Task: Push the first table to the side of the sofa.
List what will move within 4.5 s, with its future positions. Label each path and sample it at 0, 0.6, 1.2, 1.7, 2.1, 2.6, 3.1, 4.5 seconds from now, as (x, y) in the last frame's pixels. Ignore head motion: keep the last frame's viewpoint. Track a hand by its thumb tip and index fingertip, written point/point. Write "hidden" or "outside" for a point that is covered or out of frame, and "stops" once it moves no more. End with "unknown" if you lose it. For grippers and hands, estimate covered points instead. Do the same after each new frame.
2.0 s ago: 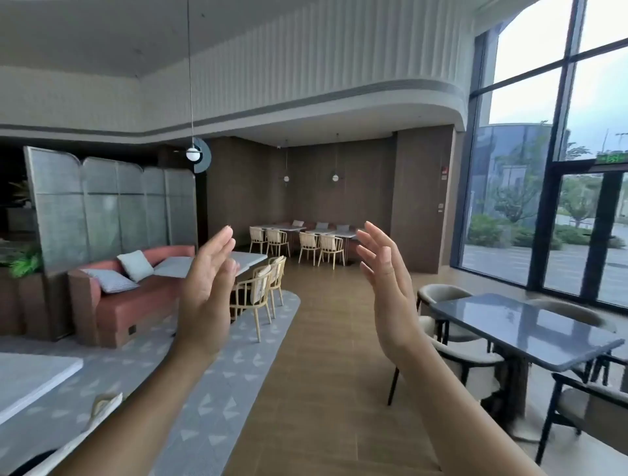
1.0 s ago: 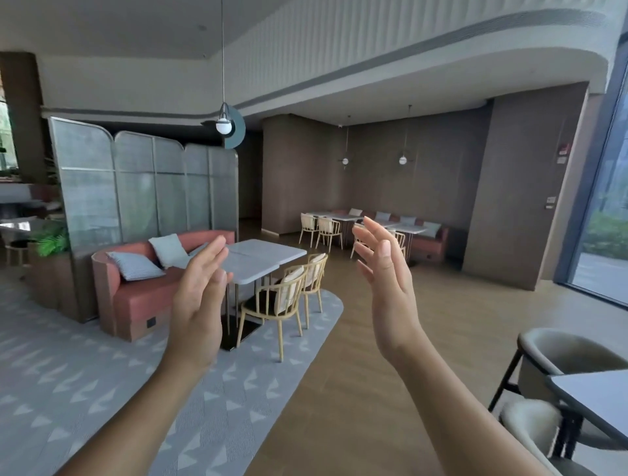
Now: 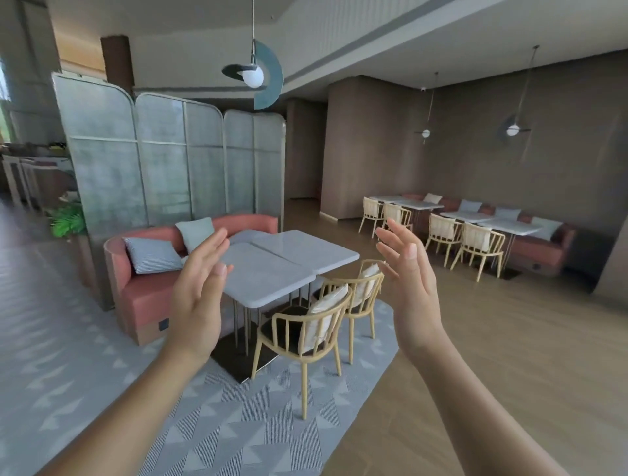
left hand: (221, 258)/(224, 228) (285, 204)/(281, 196) (334, 197)/(328, 193) (380, 189)/(374, 186) (383, 186)/(384, 181) (387, 187)/(386, 183) (370, 191)/(364, 189) (336, 186)/(333, 189)
right hand: (411, 235)/(391, 214) (354, 191)/(348, 187) (381, 191)/(374, 188) (414, 181)/(407, 181) (414, 178)/(408, 178) (406, 181)/(401, 180) (381, 179)/(372, 181) (324, 179)/(315, 183)

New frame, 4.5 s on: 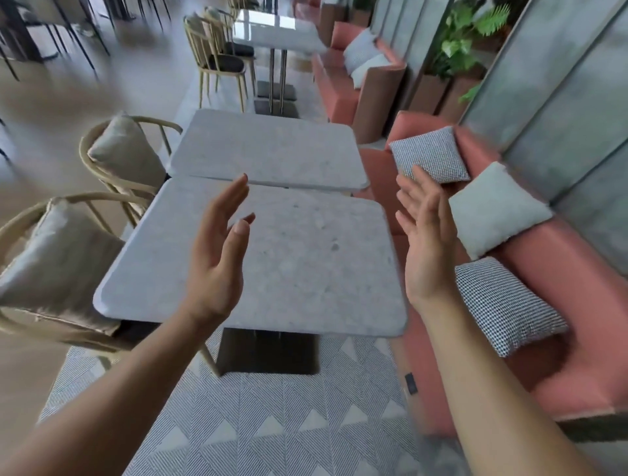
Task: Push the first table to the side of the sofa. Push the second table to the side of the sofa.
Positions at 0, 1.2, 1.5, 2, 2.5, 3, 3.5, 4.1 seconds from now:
left hand: (246, 212)/(241, 184) (333, 335)/(325, 296) (334, 334)/(323, 298) (344, 324)/(329, 293) (348, 319)/(336, 288) (336, 292)/(318, 269) (63, 352)/(30, 320) unknown
right hand: (431, 190)/(410, 166) (350, 335)/(357, 306) (350, 335)/(357, 305) (359, 325)/(364, 296) (364, 318)/(368, 288) (383, 286)/(374, 277) (191, 272)/(171, 246) unknown

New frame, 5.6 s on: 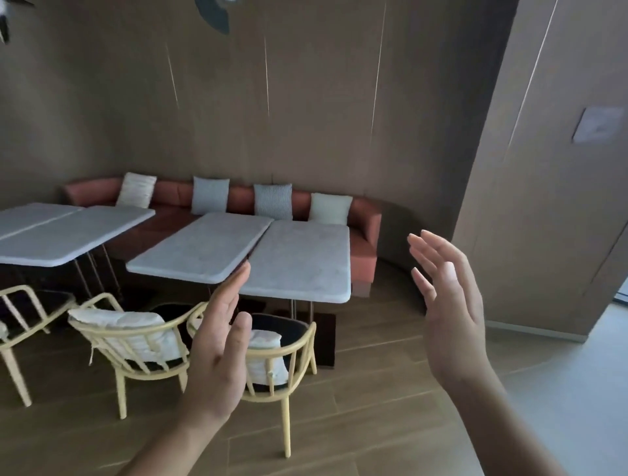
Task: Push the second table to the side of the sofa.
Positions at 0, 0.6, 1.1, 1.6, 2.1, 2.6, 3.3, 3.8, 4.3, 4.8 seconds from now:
grey marble-top table: (299, 257) (299, 257) (299, 257) (299, 257) (299, 257) (299, 257) (306, 258) (294, 271) (295, 271) (299, 268)
left hand: (244, 310)/(247, 268) (350, 228)/(330, 215) (355, 190)/(339, 185) (357, 196)/(339, 195) (390, 191)/(374, 192) (404, 195)/(387, 197) (355, 245)/(344, 243) (351, 276)/(329, 276) stops
right hand: (450, 258)/(423, 229) (432, 185)/(414, 178) (397, 163)/(381, 162) (371, 181)/(358, 180) (389, 174)/(375, 177) (400, 180)/(382, 184) (353, 239)/(342, 237) (349, 272)/(332, 263) stops

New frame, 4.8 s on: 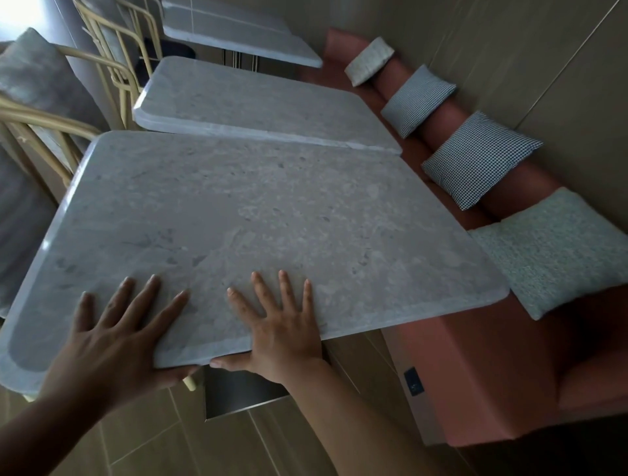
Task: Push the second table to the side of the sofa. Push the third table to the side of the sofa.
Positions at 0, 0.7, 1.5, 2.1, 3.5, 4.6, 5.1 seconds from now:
grey marble-top table: (253, 231) (250, 223) (248, 218) (263, 223) (343, 239) (343, 239) hidden
left hand: (195, 373)/(183, 299) (176, 366)/(179, 285) (149, 367)/(158, 292) (176, 339)/(172, 267) unknown
right hand: (213, 359)/(233, 283) (200, 341)/(223, 267) (192, 329)/(218, 260) (189, 327)/(216, 261) unknown

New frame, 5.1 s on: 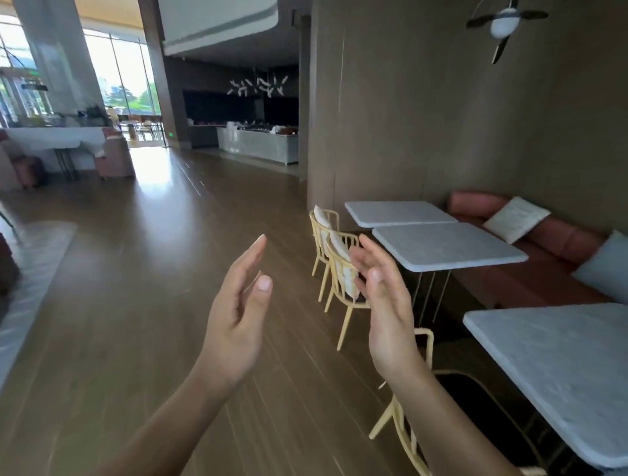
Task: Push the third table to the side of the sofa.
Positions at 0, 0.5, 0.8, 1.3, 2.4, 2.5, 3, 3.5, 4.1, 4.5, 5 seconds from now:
left hand: (268, 274)/(263, 237) (259, 184)/(260, 173) (260, 161)/(261, 153) (248, 151)/(251, 145) (284, 141)/(287, 138) (286, 140)/(289, 138) (294, 135)/(298, 133) (317, 137)/(323, 136) (354, 140)/(359, 138) (369, 143)/(373, 143) (368, 151)/(372, 152)
right hand: (373, 268)/(357, 236) (313, 181)/(316, 175) (299, 157)/(303, 155) (271, 149)/(281, 149) (300, 142)/(305, 141) (301, 142)/(307, 141) (306, 138)/(313, 138) (326, 141)/(332, 141) (354, 143)/(361, 143) (362, 143)/(368, 146) (359, 148)/(361, 153)

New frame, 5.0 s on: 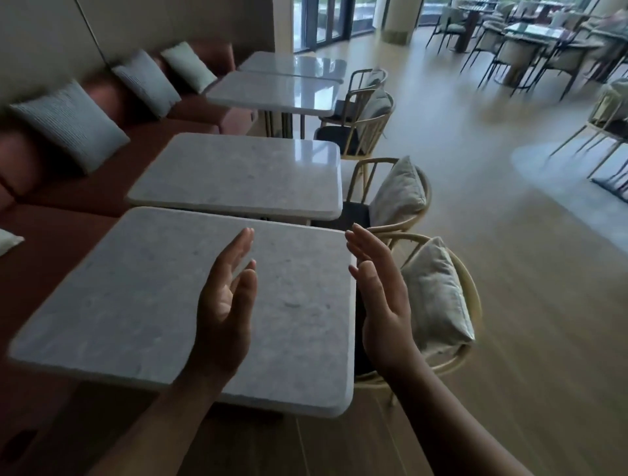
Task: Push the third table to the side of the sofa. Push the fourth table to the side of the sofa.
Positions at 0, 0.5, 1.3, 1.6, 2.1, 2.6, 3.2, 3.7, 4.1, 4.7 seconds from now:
grey marble-top table: (191, 299) (191, 299) (223, 291) (224, 295) (224, 301) (229, 303) (238, 304) (240, 308) (250, 298) (250, 298)
left hand: (255, 268)/(251, 228) (318, 362)/(306, 324) (288, 415)/(293, 361) (288, 416)/(292, 364) (290, 417)/(294, 363) (296, 406)/(299, 355) (307, 391)/(306, 341) (307, 391)/(308, 341) (301, 353)/(288, 321) (411, 325)/(397, 280)
right hand: (358, 257)/(351, 224) (344, 358)/(351, 325) (284, 419)/(302, 365) (284, 418)/(303, 368) (284, 419)/(303, 368) (291, 407)/(309, 359) (301, 392)/(315, 346) (300, 391)/(316, 345) (314, 372)/(323, 340) (486, 337)/(491, 300)

